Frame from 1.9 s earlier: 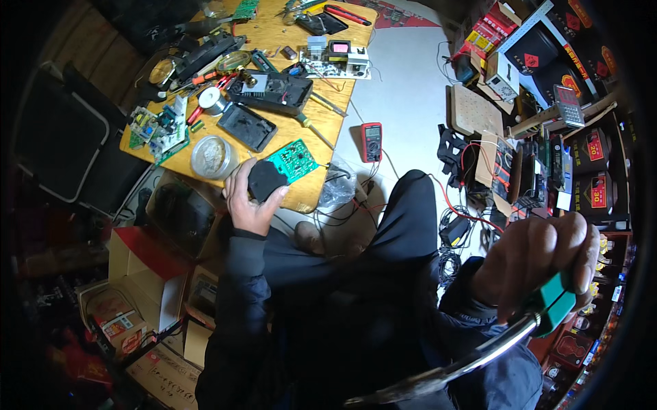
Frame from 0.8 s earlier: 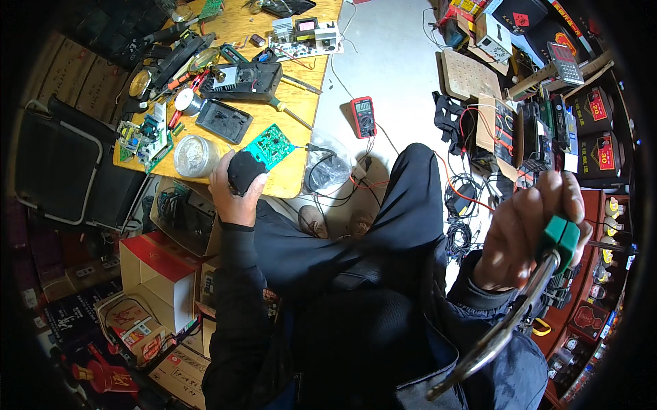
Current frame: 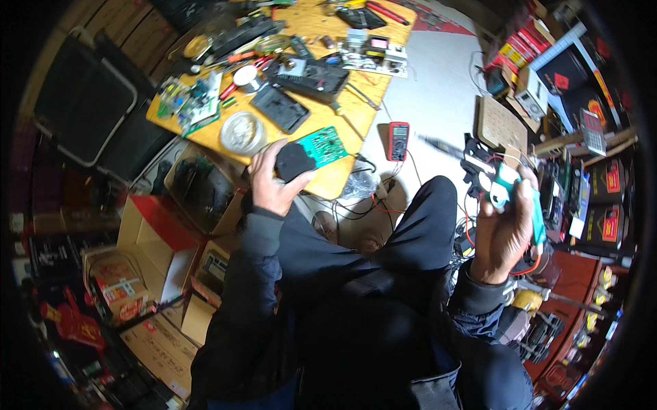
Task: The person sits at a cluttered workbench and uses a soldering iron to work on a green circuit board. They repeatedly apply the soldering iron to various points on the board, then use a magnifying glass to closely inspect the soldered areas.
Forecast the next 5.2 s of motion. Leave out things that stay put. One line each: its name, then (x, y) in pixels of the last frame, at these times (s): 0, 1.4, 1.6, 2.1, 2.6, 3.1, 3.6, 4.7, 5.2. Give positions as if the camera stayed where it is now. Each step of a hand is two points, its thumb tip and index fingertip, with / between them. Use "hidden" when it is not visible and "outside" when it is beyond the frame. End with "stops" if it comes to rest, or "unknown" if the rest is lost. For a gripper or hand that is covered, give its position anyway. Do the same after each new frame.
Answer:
green soldering gun: (507, 187) (421, 142) (427, 142) (436, 150) stops
left hand: (310, 174)/(285, 142) (314, 179)/(291, 143) (315, 180)/(290, 146) (313, 178)/(289, 143) (315, 177)/(290, 142) (314, 177)/(292, 142) (229, 143)/(226, 138) (254, 131)/(256, 124) (254, 126)/(254, 123)
right hand: (528, 186)/(524, 166) (436, 141)/(430, 134) (439, 143)/(428, 129) (447, 152)/(439, 140) (443, 152)/(433, 141) (441, 151)/(431, 140) (448, 151)/(438, 140) stops

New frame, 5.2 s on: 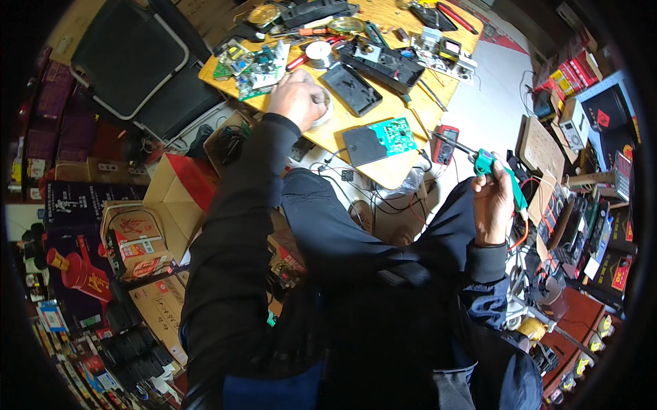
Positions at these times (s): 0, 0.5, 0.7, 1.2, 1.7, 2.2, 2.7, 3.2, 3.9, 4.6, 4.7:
left hand: (319, 103)/(319, 99) (322, 98)/(318, 93) (333, 106)/(330, 101) (310, 108)/(307, 105) (374, 129)/(372, 123) (376, 138)/(375, 133) stops

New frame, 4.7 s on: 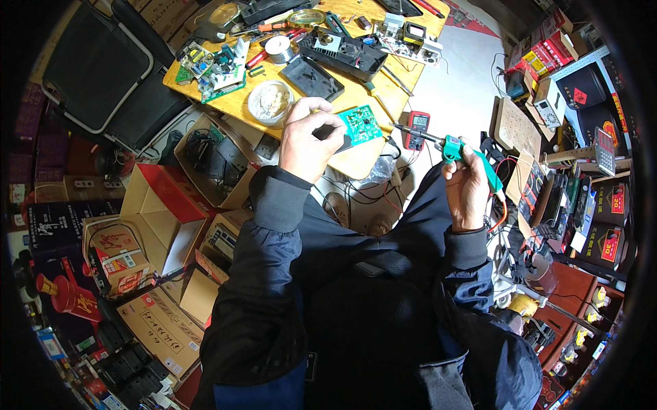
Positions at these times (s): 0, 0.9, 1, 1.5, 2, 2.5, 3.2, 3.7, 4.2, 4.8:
green soldering gun: (457, 149) (478, 148) (480, 147) (481, 143) (479, 148) (471, 152) (471, 148) (461, 142) (433, 132) (415, 141)
left hand: (339, 132)/(337, 127) (339, 133)/(336, 128) (339, 133)/(336, 128) (338, 138)/(335, 132) (337, 140)/(335, 133) (344, 144)/(340, 138) (328, 136)/(327, 129) (335, 123)/(332, 117) (344, 109)/(343, 108) (346, 113)/(344, 111)
right hand: (471, 150)/(460, 139) (487, 151)/(485, 140) (493, 150)/(485, 136) (495, 150)/(484, 134) (491, 153)/(484, 134) (484, 155)/(477, 138) (484, 152)/(480, 136) (475, 142)/(469, 128) (443, 128)/(439, 116) (411, 150)/(415, 131)

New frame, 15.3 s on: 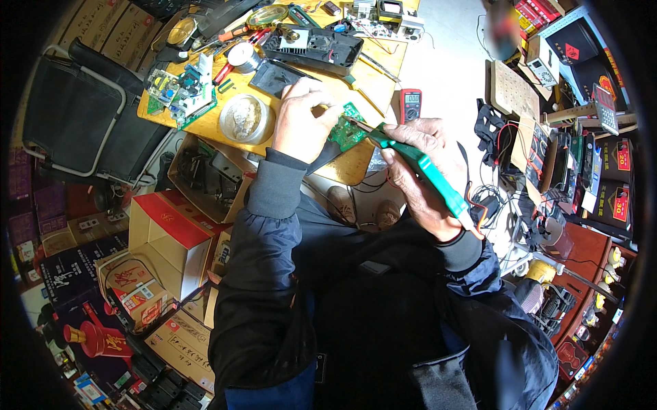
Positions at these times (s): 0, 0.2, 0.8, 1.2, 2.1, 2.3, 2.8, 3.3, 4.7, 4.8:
green soldering gun: (393, 142) (396, 144) (426, 133) (452, 122) (428, 115) (426, 114) (420, 117) (426, 119) (414, 122) (414, 122)
right hand: (385, 157)/(389, 133) (389, 156)/(393, 134) (427, 141)/(428, 123) (465, 122)/(455, 105) (433, 113)/(430, 111) (433, 113)/(431, 110) (427, 117)/(430, 113) (434, 117)/(432, 115) (418, 120)/(418, 122) (416, 122)/(417, 124)

